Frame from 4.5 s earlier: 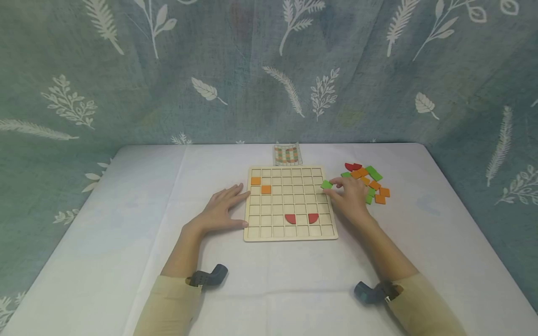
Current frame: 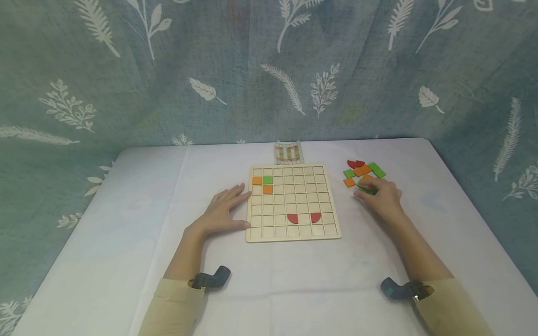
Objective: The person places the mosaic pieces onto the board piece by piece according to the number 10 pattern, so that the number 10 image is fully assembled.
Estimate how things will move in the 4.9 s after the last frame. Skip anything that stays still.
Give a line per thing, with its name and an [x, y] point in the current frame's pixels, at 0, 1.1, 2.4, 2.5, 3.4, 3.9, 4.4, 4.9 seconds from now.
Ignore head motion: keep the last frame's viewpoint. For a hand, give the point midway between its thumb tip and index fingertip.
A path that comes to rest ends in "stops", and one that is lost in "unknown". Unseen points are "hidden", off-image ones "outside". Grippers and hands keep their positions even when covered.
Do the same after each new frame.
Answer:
green square tile: hidden [361, 198] [305, 193] [300, 194] [267, 198] stops
right hand: [346, 188] [351, 198] [293, 196] [289, 196] [255, 200] [255, 199] [269, 196] [292, 189]

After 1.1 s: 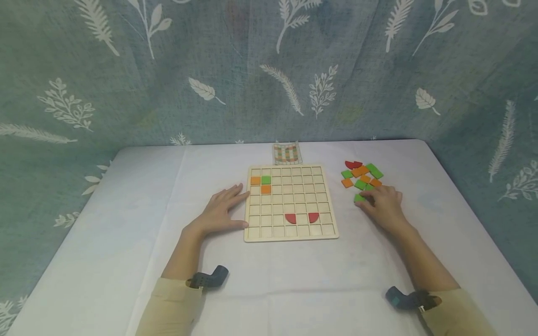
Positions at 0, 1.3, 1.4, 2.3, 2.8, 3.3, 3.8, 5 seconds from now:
green square tile: [359, 198] [303, 193] [299, 194] [266, 198] stops
right hand: [349, 198] [291, 196] [287, 196] [253, 200] [253, 199] [267, 196] [291, 189] [337, 183]

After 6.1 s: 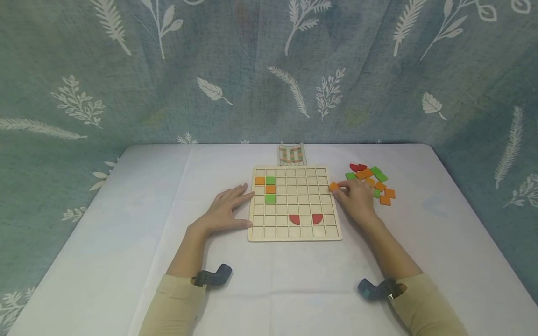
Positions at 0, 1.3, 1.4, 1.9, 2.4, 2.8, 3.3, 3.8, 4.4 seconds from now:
orange square tile: [334, 187] [280, 208] [277, 209] [270, 211] stops
right hand: [324, 187] [270, 208] [268, 209] [260, 211] [260, 209] [266, 207] [284, 200] [311, 196] [352, 198]

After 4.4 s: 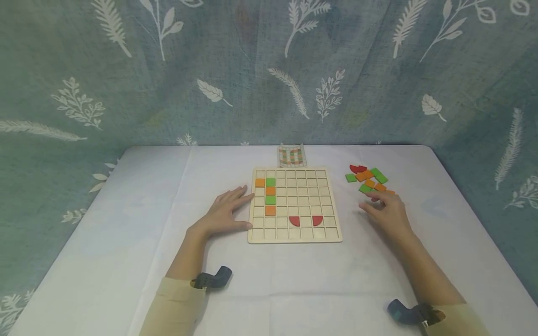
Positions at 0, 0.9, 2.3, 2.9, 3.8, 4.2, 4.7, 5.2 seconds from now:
orange square tile: [385, 202] [384, 201] [349, 203] [323, 201] [285, 210] [267, 216] [260, 221] [257, 221]
right hand: [352, 199] [374, 202] [336, 204] [311, 204] [274, 212] [255, 218] [248, 222] [247, 221]

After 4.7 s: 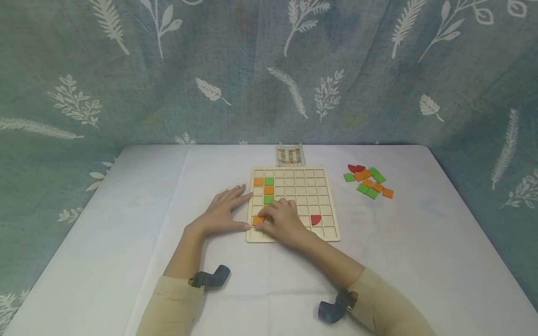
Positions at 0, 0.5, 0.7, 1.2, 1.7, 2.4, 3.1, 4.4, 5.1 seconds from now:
green square tile: [372, 193] [372, 193] [372, 193] [372, 193] [372, 193] [372, 193] [372, 194] [362, 200] [347, 200]
right hand: [247, 221] [245, 220] [246, 220] [260, 210] [282, 199] [319, 193] [353, 194] [353, 199] [335, 201]

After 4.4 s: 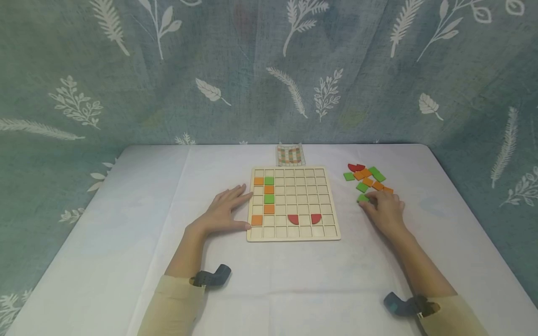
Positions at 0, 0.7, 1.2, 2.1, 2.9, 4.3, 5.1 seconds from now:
green square tile: [362, 199] [347, 199] [332, 200] [304, 203] [275, 215] [269, 219] [269, 219]
right hand: [353, 198] [335, 200] [320, 202] [292, 205] [265, 216] [265, 213] [295, 199]

